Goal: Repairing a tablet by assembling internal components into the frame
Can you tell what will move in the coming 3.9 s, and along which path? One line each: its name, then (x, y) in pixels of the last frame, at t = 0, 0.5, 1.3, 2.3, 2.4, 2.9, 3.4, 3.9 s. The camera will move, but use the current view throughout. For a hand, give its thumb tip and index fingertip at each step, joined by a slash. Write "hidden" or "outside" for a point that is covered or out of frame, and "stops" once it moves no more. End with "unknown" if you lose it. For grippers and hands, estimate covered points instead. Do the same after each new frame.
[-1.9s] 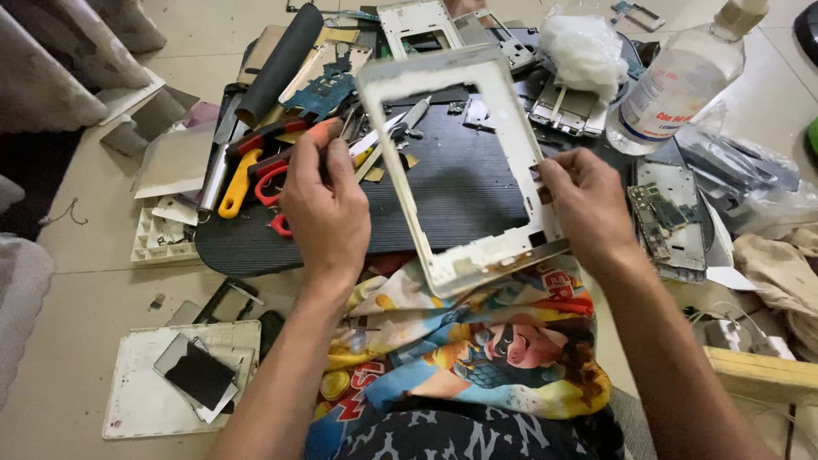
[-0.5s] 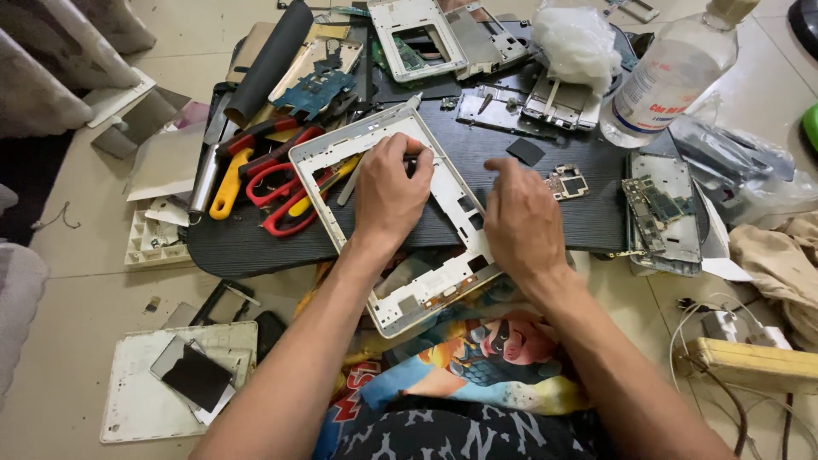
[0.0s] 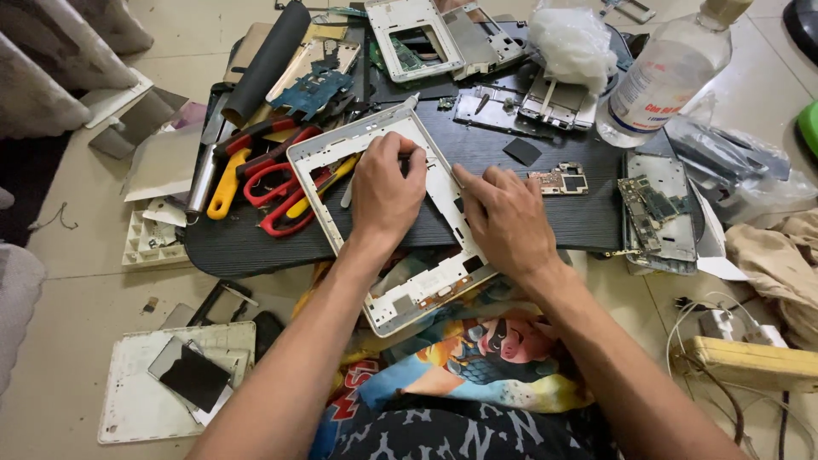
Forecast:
left hand: (420, 154)/(413, 156) (429, 167)/(422, 168) (429, 150)/(418, 163) (439, 164)/(428, 172) (438, 160)/(425, 169) (439, 167)/(427, 174) (446, 175)/(436, 184) (448, 178)/(438, 186)
right hand: (467, 190)/(452, 167) (465, 192)/(451, 176) (465, 195)/(461, 184) (465, 199)/(461, 185) (475, 204)/(479, 195) (473, 202)/(477, 204) stops

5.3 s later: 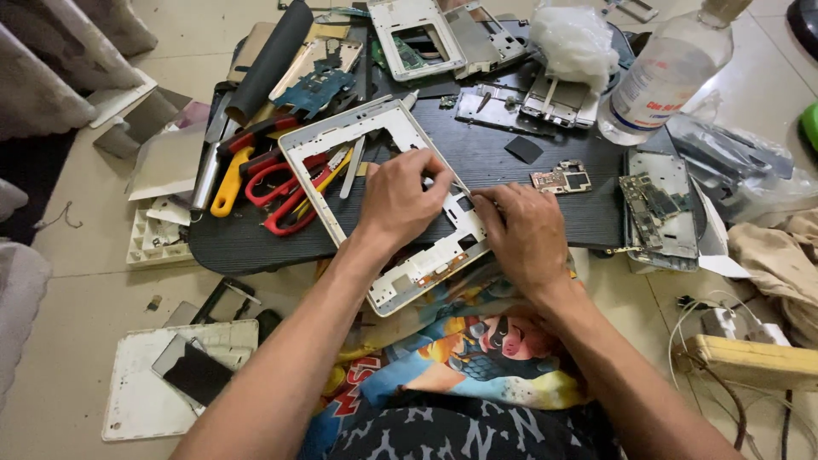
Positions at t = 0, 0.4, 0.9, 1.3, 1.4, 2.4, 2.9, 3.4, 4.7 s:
left hand: (448, 175)/(441, 183) (447, 175)/(440, 183) (443, 170)/(431, 176) (444, 172)/(435, 179) (450, 174)/(437, 182) (452, 178)/(443, 180) (449, 176)/(443, 179) (446, 174)/(437, 177) (432, 163)/(427, 171)

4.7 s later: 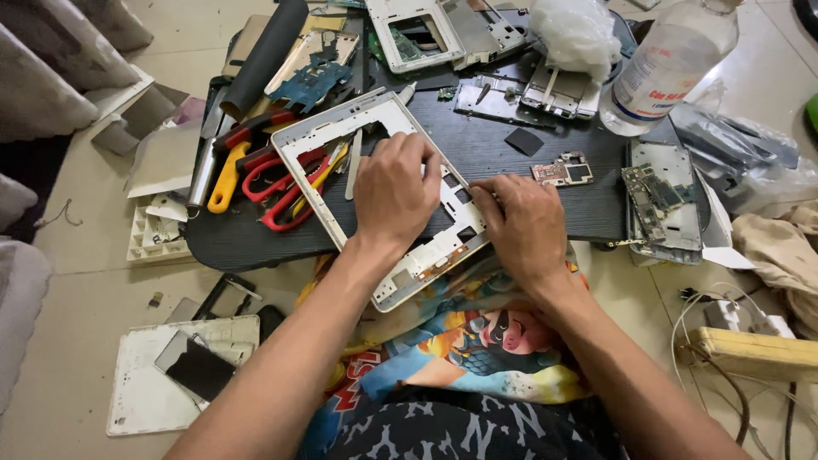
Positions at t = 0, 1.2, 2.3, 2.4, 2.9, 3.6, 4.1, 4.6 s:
white tablet frame: (386, 199) (415, 164) (465, 136) (464, 140) (446, 153) (417, 165) (413, 168) (416, 174)
left hand: (434, 156)/(429, 165) (384, 177)/(393, 161) (389, 152)/(389, 149) (387, 149)/(389, 148) (422, 138)/(413, 140) (469, 207)/(470, 212) (465, 196)/(468, 204) (480, 157)/(479, 159)
right hand: (473, 194)/(474, 190) (506, 155)/(506, 159) (548, 155)/(538, 164) (547, 156)/(537, 163) (524, 165)/(527, 165) (494, 188)/(495, 181) (491, 185)/(491, 179) (493, 196)/(500, 192)

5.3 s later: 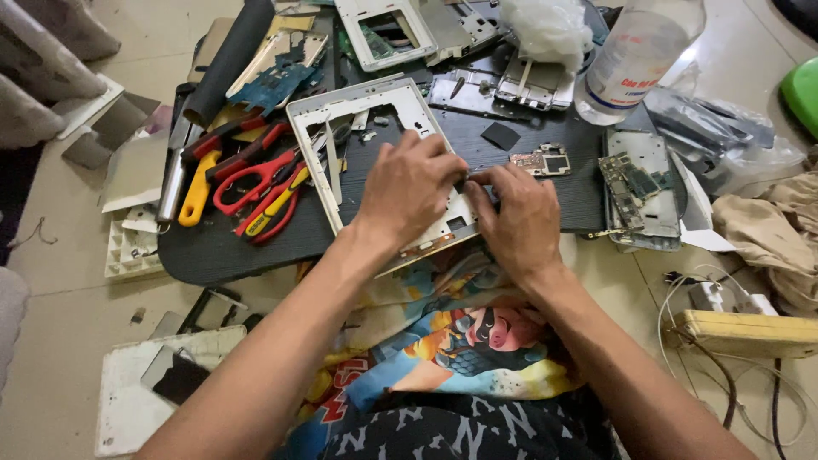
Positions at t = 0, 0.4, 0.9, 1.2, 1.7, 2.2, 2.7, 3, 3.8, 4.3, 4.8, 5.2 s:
small gold flex-cable component: hidden hidden hidden hidden hidden hidden hidden hidden (429, 144) (440, 165) (445, 165) (455, 167)
left hand: (460, 167)/(459, 174) (419, 129)/(425, 127) (435, 131)/(434, 124) (441, 134)/(444, 135) (443, 143)/(445, 147) (436, 137)/(438, 140) (443, 139)/(446, 145) (448, 146)/(453, 151) (424, 153)/(429, 142) (437, 178)/(441, 169) (431, 177)/(418, 157) (341, 190)/(310, 166)
right hand: (468, 186)/(473, 185) (468, 183)/(473, 181) (468, 182)/(472, 179) (469, 182)/(473, 181) (469, 181)/(474, 180) (467, 184)/(472, 182) (469, 183)/(472, 181) (469, 181)/(472, 181) (497, 157)/(471, 139) (487, 156)/(492, 124) (461, 168)/(455, 163) (465, 169)/(468, 158)

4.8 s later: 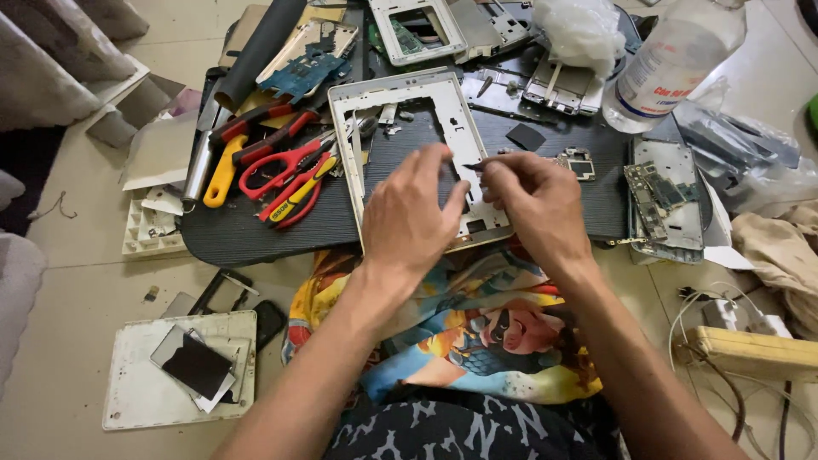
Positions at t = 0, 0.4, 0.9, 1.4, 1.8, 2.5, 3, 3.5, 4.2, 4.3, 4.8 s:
white tablet frame: (419, 166) (421, 170) (441, 144) (457, 152) (457, 152) (457, 152) (457, 152) (457, 152) (423, 139) (404, 132) (390, 145)
bunch of red scissors and yellow screwdriver: (291, 178) (291, 178) (291, 178) (264, 184) (261, 178) (287, 153) (276, 152) (271, 161) stops
small gold flex-cable component: (474, 166) (484, 170) (500, 162) (504, 167) (505, 169) (502, 169) hidden hidden (491, 161) (491, 161) (463, 180)
left hand: (461, 177)/(448, 156) (367, 185)/(339, 159) (388, 147)/(375, 128) (364, 157)/(330, 128) (354, 146)/(332, 128) (312, 98)/(297, 100) (299, 100)/(261, 96) (416, 168)/(411, 150) (486, 218)/(436, 204) (466, 202)/(424, 197) (442, 187)/(438, 174)
right hand: (491, 171)/(484, 165) (493, 171)/(498, 161) (507, 167)/(517, 156) (512, 171)/(519, 161) (511, 175)/(518, 163) (509, 175)/(518, 164) (510, 167)/(512, 159) (495, 172)/(491, 166) (501, 169)/(505, 162) (503, 169)/(506, 163) (473, 183)/(470, 173)

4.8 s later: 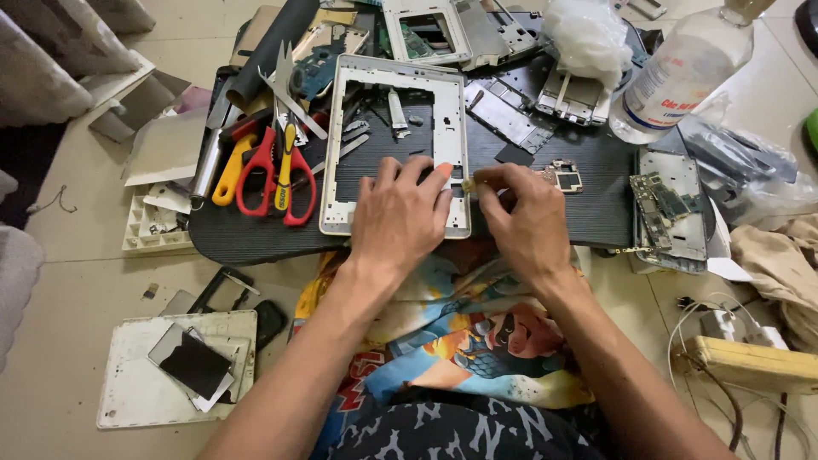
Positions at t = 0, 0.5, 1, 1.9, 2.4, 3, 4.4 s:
small gold flex-cable component: (468, 185) (458, 186) (459, 163) hidden hidden hidden hidden
right hand: (478, 188)/(475, 178) (465, 185)/(467, 176) (465, 154)/(474, 155) (518, 208)/(532, 192) (461, 177)/(476, 170) (473, 190)/(455, 168) (480, 196)/(465, 174)

